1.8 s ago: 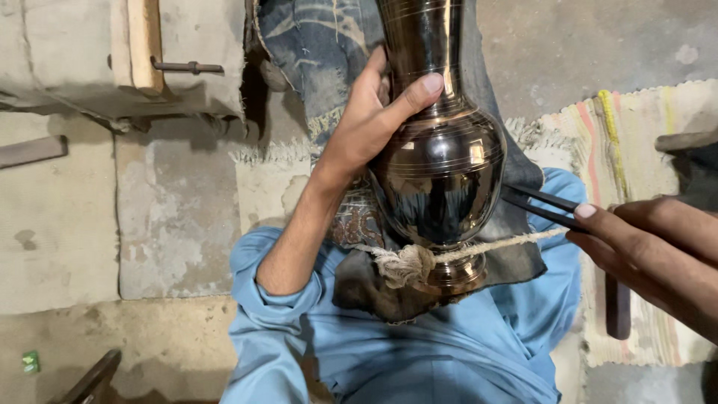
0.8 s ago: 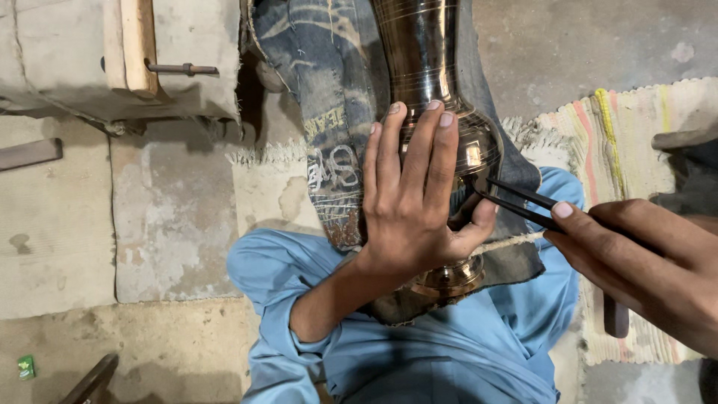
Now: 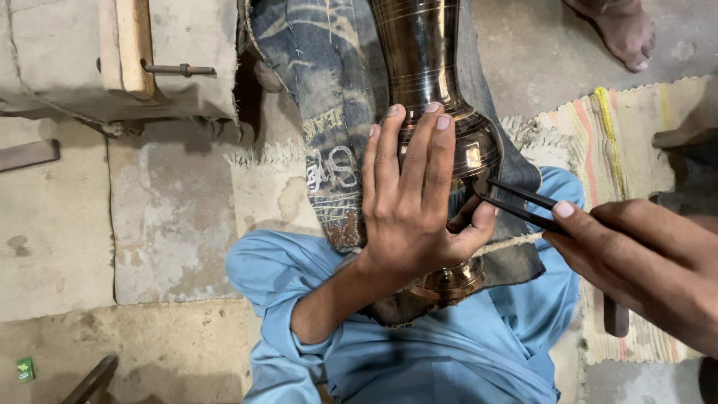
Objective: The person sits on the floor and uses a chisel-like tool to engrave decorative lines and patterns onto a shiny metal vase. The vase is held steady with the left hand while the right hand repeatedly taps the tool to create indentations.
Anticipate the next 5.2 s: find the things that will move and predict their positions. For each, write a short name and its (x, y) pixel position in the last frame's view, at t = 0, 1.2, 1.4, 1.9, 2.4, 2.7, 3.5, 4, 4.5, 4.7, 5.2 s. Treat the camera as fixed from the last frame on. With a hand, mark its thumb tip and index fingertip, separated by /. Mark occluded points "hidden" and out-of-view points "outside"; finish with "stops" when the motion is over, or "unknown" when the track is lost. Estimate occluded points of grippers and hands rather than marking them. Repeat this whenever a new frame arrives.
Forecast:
shiny dark metal vase: (438, 144) (437, 145) (437, 145) (436, 145) (437, 147) (439, 146) (449, 145) (455, 144) stops
black two-pronged metal divider tool: (556, 213) (562, 217) (562, 217) (560, 217) (561, 206) (565, 207) (573, 196) (559, 207) (596, 194) (585, 201) (579, 204)
right hand: (572, 253)/(566, 207) (583, 259)/(572, 200) (578, 259)/(572, 198) (574, 261)/(572, 200) (581, 245)/(569, 184) (577, 240)/(573, 183) (585, 233)/(569, 181) (593, 237)/(553, 219) (597, 226)/(598, 172) (585, 225)/(596, 186) (600, 215)/(587, 178)

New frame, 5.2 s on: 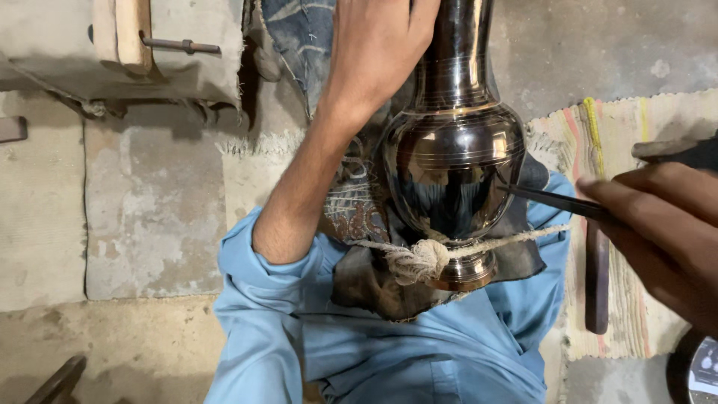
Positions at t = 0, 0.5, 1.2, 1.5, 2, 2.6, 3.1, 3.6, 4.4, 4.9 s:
shiny dark metal vase: (453, 141) (455, 142) (446, 139) (441, 138) (440, 144) (432, 144) (427, 140) stops
black two-pronged metal divider tool: (574, 206) (528, 218) (558, 218) (545, 218) (556, 209) (551, 213) (583, 236) (588, 201) (540, 198) (541, 200)
left hand: outside/(418, 10) outside/(423, 20) outside outside outside (400, 2)/outside (418, 68)/(419, 62) (405, 60)/(375, 29) (478, 184)/(440, 111) (478, 182)/(439, 111)
right hand: (593, 218)/(583, 182) (592, 281)/(545, 221) (601, 244)/(543, 226) (550, 259)/(541, 204) (566, 232)/(558, 181) (559, 232)/(533, 208) (576, 261)/(575, 208) (579, 227)/(589, 181) (579, 237)/(553, 193) (580, 235)/(553, 198)

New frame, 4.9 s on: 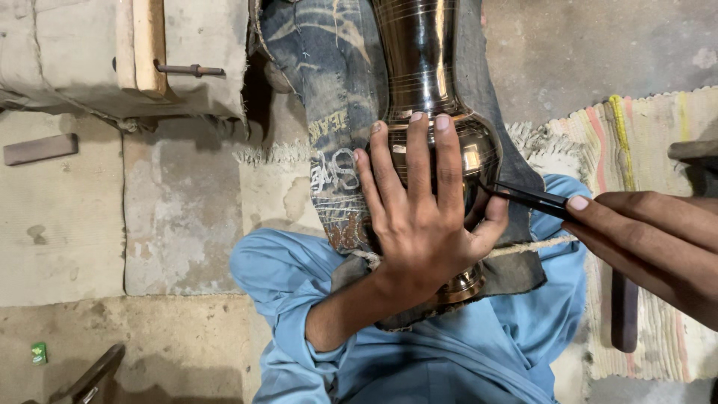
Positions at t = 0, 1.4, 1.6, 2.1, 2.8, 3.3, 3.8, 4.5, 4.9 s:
shiny dark metal vase: (431, 146) (443, 148) (442, 147) (446, 148) (447, 149) (447, 148) (449, 148) (445, 147) (442, 148)
black two-pronged metal divider tool: (561, 206) (556, 206) (567, 205) (570, 230) (564, 223) (537, 229) (515, 220) (595, 225) (596, 234)
left hand: (489, 189)/(442, 119) (399, 148)/(385, 77) (407, 153)/(381, 73) (490, 197)/(424, 112) (490, 196)/(424, 114) (383, 145)/(376, 76) (397, 146)/(392, 77) (432, 69)/(445, 37) (428, 70)/(430, 36)
right hand: (606, 244)/(574, 205) (587, 236)/(544, 222) (602, 229)/(553, 218) (638, 276)/(569, 227) (617, 261)/(560, 225) (571, 275)/(539, 243) (555, 262)/(529, 227) (617, 255)/(601, 216) (616, 274)/(609, 225)

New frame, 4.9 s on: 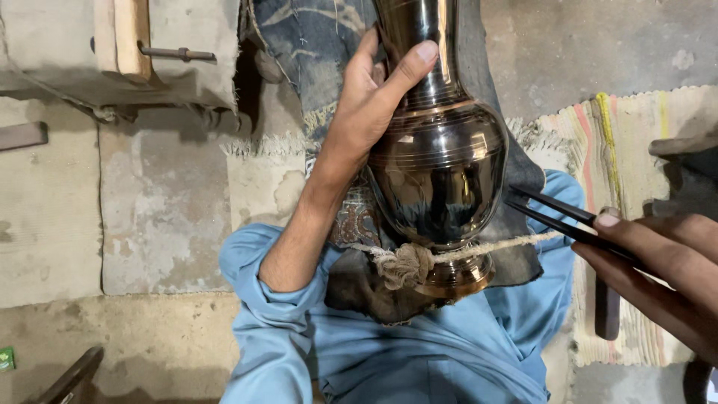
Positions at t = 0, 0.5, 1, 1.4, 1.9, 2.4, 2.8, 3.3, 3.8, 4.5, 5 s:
shiny dark metal vase: (435, 141) (440, 142) (445, 141) (446, 143) (447, 143) (447, 146) (453, 145) (454, 144) (452, 144) stops
black two-pronged metal divider tool: (583, 227) (560, 227) (557, 223) (558, 224) (561, 225) (566, 209) (523, 217) (516, 217) (569, 231) (570, 231) (568, 222)
left hand: (424, 60)/(424, 27) (465, 218)/(413, 108) (483, 194)/(430, 109) (483, 197)/(428, 111) (483, 201)/(428, 116) (467, 231)/(409, 135) (435, 222)/(403, 132) (442, 220)/(406, 129) (500, 202)/(437, 119) (493, 195)/(428, 119) (489, 198)/(426, 121)
right hand: (601, 265)/(596, 217) (571, 270)/(573, 217) (569, 270)/(569, 215) (570, 269)/(572, 214) (571, 264)/(574, 210) (583, 240)/(576, 183) (561, 283)/(529, 234) (548, 277)/(533, 229) (562, 263)/(582, 218) (568, 272)/(578, 217) (572, 262)/(580, 207)

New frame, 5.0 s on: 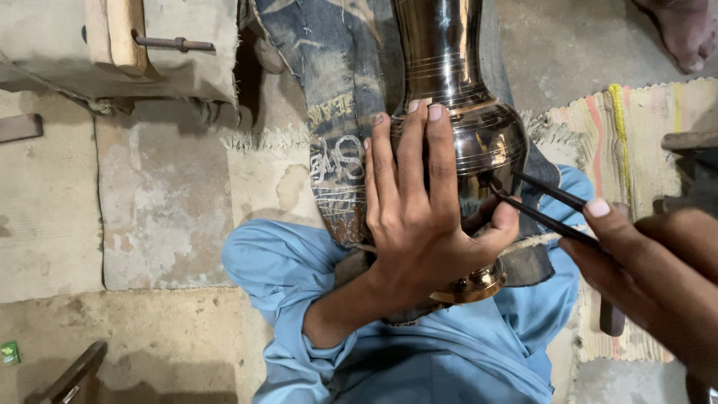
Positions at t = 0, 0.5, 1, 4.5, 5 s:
black two-pronged metal divider tool: (579, 220) (584, 200) (582, 213) (538, 197) (568, 227)
right hand: (582, 261)/(593, 204) (590, 248)/(585, 177) (579, 249)/(597, 192) (602, 257)/(560, 196) (609, 265)/(565, 238)

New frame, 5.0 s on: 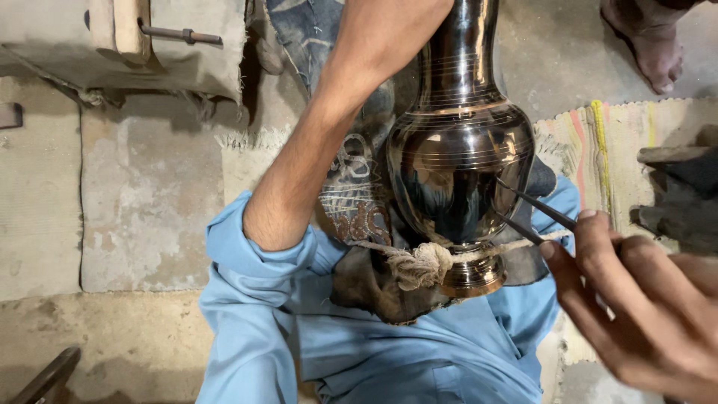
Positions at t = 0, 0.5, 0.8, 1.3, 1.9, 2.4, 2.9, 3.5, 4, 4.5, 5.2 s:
shiny dark metal vase: hidden hidden (443, 139) (445, 144) (437, 138) (412, 107) (419, 112) (445, 115) (448, 116) (451, 120) (454, 121)
black two-pronged metal divider tool: (556, 233) (562, 219) (554, 223) (557, 203) (600, 220) (598, 245) (586, 229) (558, 227) (559, 227) (572, 231) (571, 223)
right hand: (594, 269)/(554, 243) (570, 258)/(551, 220) (552, 258)/(558, 198) (571, 214)/(565, 184) (621, 240)/(605, 204) (588, 264)/(598, 219) (582, 250)/(588, 214) (564, 262)/(573, 216) (562, 263)/(571, 215) (563, 265)/(580, 217) (565, 255)/(577, 210)

